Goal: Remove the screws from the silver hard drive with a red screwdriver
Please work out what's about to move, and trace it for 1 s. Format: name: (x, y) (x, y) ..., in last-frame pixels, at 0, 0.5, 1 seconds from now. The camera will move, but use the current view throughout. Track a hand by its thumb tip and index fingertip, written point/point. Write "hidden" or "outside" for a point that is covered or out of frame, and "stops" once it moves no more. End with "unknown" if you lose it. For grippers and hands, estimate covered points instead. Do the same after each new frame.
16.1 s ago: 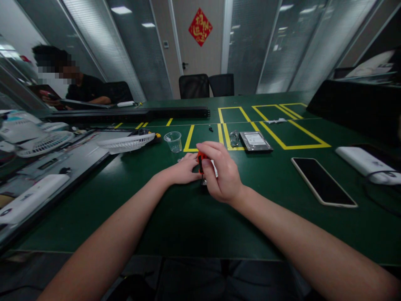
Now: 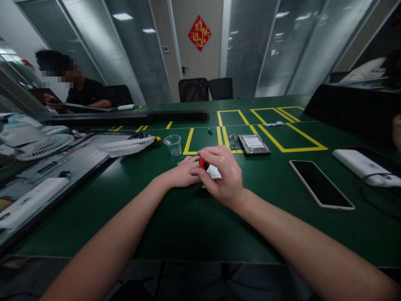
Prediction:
right hand: (197, 167)/(197, 156) (201, 168)/(193, 154) (210, 164)/(194, 152)

